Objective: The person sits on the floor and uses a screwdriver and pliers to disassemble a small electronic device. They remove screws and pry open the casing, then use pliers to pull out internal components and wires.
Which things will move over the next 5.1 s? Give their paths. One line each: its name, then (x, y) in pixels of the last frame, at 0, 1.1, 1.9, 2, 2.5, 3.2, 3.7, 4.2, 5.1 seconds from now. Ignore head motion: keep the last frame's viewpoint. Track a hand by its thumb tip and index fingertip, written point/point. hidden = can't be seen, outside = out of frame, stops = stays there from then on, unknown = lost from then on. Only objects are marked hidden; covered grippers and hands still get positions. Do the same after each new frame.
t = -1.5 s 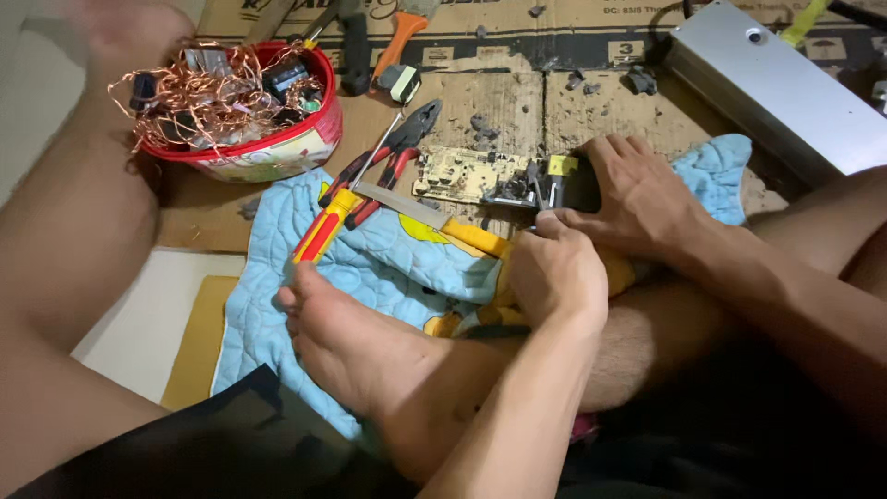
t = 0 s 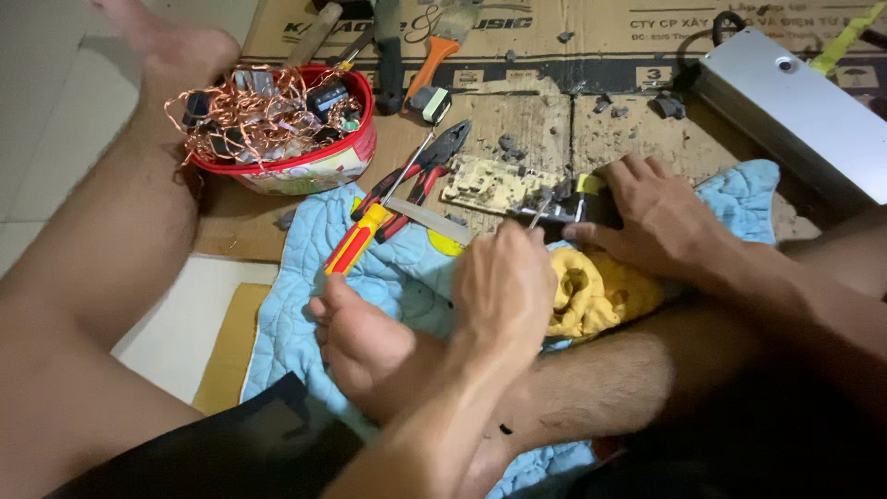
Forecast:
small amber-handled screwdriver: (535, 222) (525, 212) (501, 224) (501, 224) (508, 220) (509, 223) (509, 221) (500, 216) (476, 283)
left hand: (538, 234)/(533, 258) (507, 220)/(481, 222) (500, 228)/(489, 247) (501, 225)/(488, 245) (504, 230)/(492, 253) (504, 234)/(490, 256) (504, 231)/(492, 255) (503, 223)/(493, 261) (397, 234)/(357, 196)
right hand: (567, 234)/(609, 191) (563, 246)/(599, 186) (548, 210)/(559, 178) (540, 203)/(545, 184) (544, 202)/(537, 176) (541, 176)/(564, 172) (547, 204)/(562, 186) (570, 141)/(582, 160) (581, 239)/(608, 165)

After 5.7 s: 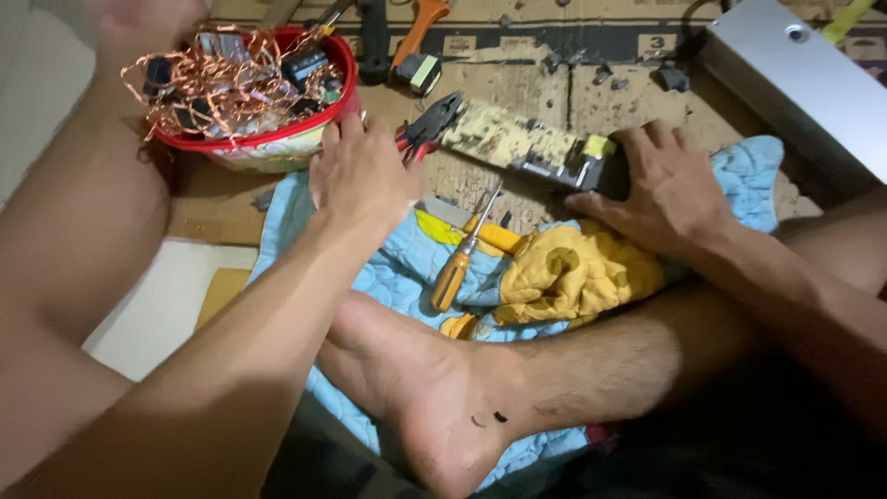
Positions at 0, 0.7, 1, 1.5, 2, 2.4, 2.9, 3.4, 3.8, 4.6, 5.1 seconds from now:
circuit board with black end and yellow transformer: (534, 147) (533, 152) (538, 147) (542, 182) (546, 181) (551, 191) (550, 163) (534, 175) (534, 175) (534, 175) (545, 174)
red and black pliers: (420, 134) (427, 114) (407, 14) (480, 182) (502, 197) (507, 212) (493, 242) (481, 225) (498, 250) (459, 201) (490, 180)
left hand: (422, 160)/(380, 130) (414, 150)/(385, 137) (414, 45)/(390, 49) (459, 207)/(444, 167) (466, 205)/(465, 211) (482, 240)/(457, 248) (541, 246)/(515, 269) (526, 235)/(504, 258) (550, 243)/(526, 280) (496, 209)/(466, 248) (439, 236)/(455, 194)
right hand: (572, 201)/(620, 136) (576, 214)/(616, 142) (584, 211)/(631, 144) (573, 230)/(605, 154) (578, 232)/(604, 156) (572, 240)/(595, 169) (579, 228)/(627, 159) (574, 179)/(594, 140) (619, 128)/(553, 158) (651, 109)/(650, 104) (570, 212)/(603, 150)

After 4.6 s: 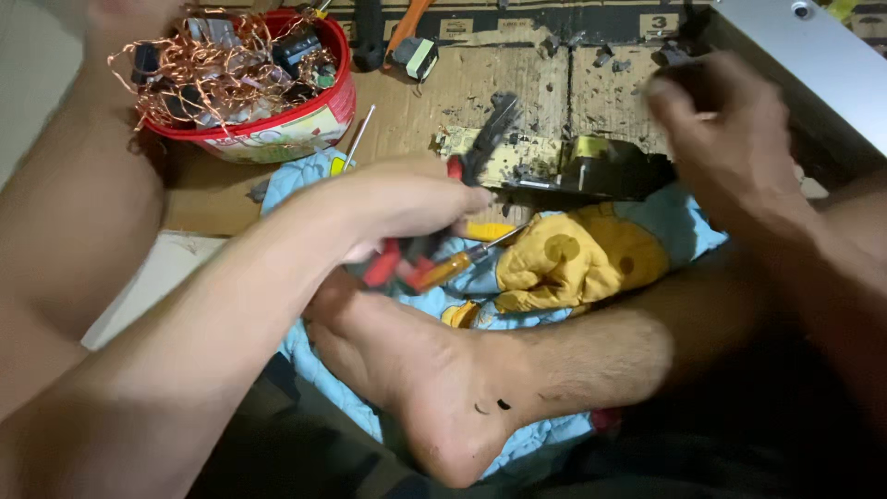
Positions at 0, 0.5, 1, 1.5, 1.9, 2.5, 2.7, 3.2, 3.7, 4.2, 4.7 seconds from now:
red and black pliers: (455, 187) (486, 167) (502, 174) (487, 172) (500, 180) (493, 227) (491, 203) (544, 179) (511, 179) (506, 205) (486, 211)
left hand: (492, 196)/(463, 236) (435, 225)/(451, 182) (465, 189)/(463, 169) (456, 166)/(456, 158) (464, 186)/(463, 191) (535, 237)/(513, 256) (526, 219)/(502, 233) (496, 219)/(510, 173) (459, 203)/(487, 155) (462, 205)/(481, 177) (450, 237)/(462, 205)
right hand: (651, 89)/(650, 85) (569, 199)/(602, 134) (564, 199)/(605, 136) (563, 195)/(604, 135) (563, 196)/(605, 137) (565, 205)/(609, 137) (556, 188)/(596, 133) (670, 101)/(575, 132) (592, 156)/(587, 165) (557, 191)/(567, 199) (545, 195)/(551, 189)

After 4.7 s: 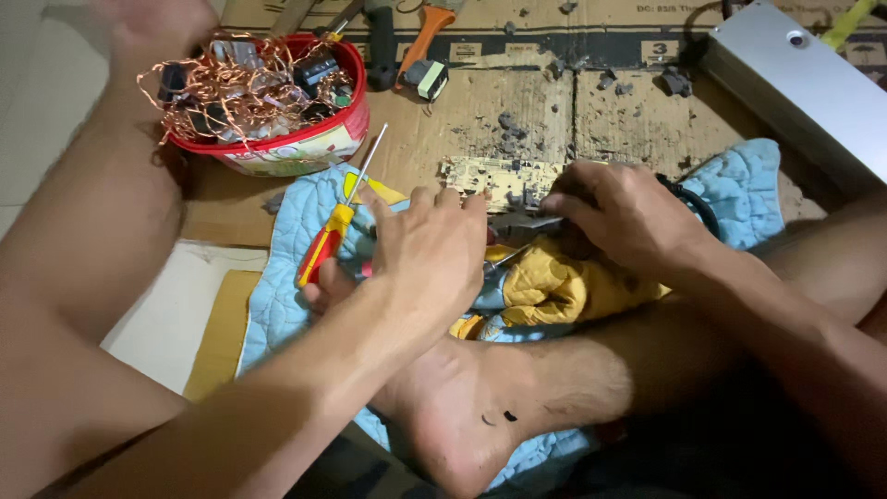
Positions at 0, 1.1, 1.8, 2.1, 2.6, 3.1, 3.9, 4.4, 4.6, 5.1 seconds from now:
circuit board with black end and yellow transformer: (524, 183) (524, 183) (534, 168) (529, 180) (535, 196) (529, 199) (537, 197) (530, 201) (532, 196) (532, 192)
small amber-handled screwdriver: (502, 262) (502, 262) (502, 262) (471, 289) (508, 172) (528, 122) (500, 170) (512, 194) (518, 180) (515, 188)
red and black pliers: (495, 227) (468, 245) (382, 184) stops
left hand: (460, 252)/(472, 222) (439, 255)/(447, 239) (461, 274)/(439, 250) (475, 325)/(452, 297) (492, 187)/(473, 215) (518, 143)/(508, 158) (499, 191)/(465, 205) (495, 221)/(491, 238) (498, 203)/(466, 249) (502, 215)/(486, 238)
right hand: (552, 214)/(558, 207) (477, 109)/(477, 110) (572, 218)/(611, 150) (576, 225)/(606, 154) (579, 239)/(600, 164) (572, 237)/(594, 164) (571, 238)/(595, 164) (573, 238)/(593, 168) (574, 235)/(598, 165) (572, 233)/(599, 162)

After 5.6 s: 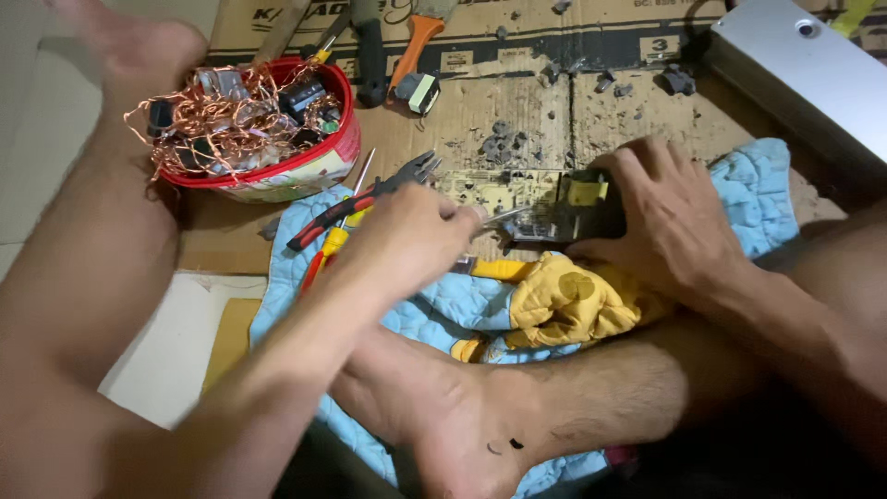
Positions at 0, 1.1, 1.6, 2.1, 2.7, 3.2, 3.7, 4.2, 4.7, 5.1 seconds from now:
circuit board with black end and yellow transformer: (531, 205) (525, 197) (531, 200) (535, 201) (529, 197) (526, 196) (535, 182) (530, 178) (523, 183) (522, 190)
small amber-handled screwdriver: (492, 218) hidden (516, 233) hidden hidden hidden hidden hidden hidden hidden
left hand: (481, 212)/(448, 261) (502, 260)/(513, 263) (497, 238)/(492, 269) (496, 228)/(496, 258) (509, 258)/(528, 270) (526, 276)/(536, 274) (509, 238)/(519, 257) (534, 247)/(542, 247) (582, 238)/(581, 247) (575, 291)/(559, 283)
right hand: (572, 255)/(601, 165) (569, 247)/(600, 171) (569, 252)/(612, 182) (568, 253)/(608, 176) (587, 242)/(616, 173) (575, 247)/(608, 178) (568, 243)/(611, 170) (569, 243)/(612, 175) (605, 222)/(610, 197) (573, 247)/(603, 172)

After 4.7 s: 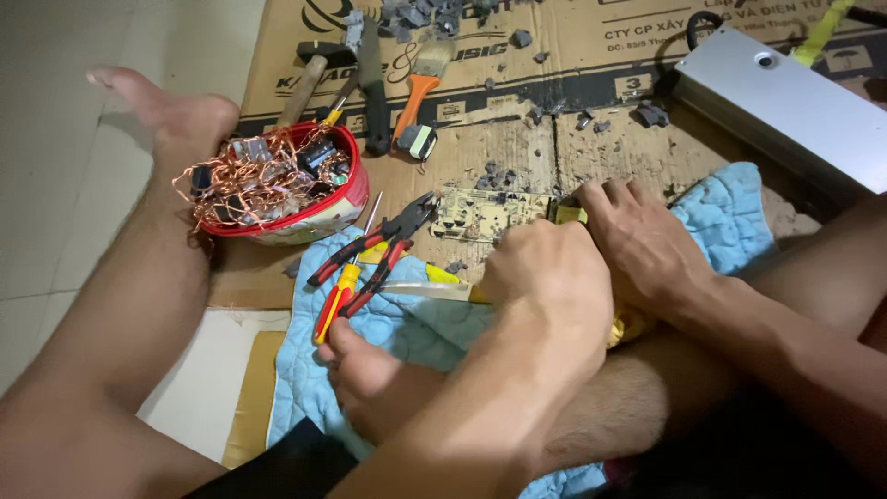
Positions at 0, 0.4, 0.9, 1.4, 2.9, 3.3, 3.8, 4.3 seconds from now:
left hand: (561, 264)/(564, 272) (560, 313)/(547, 305) (534, 297)/(540, 297) (556, 292)/(550, 306) (558, 269)/(540, 289) (556, 275)/(545, 295) (539, 267)/(532, 275) (534, 264)/(543, 272)
right hand: (594, 247)/(597, 224) (566, 271)/(588, 201) (568, 272)/(593, 198) (570, 261)/(596, 200) (554, 263)/(596, 204) (558, 255)/(599, 200) (561, 259)/(600, 199) (566, 252)/(600, 198)

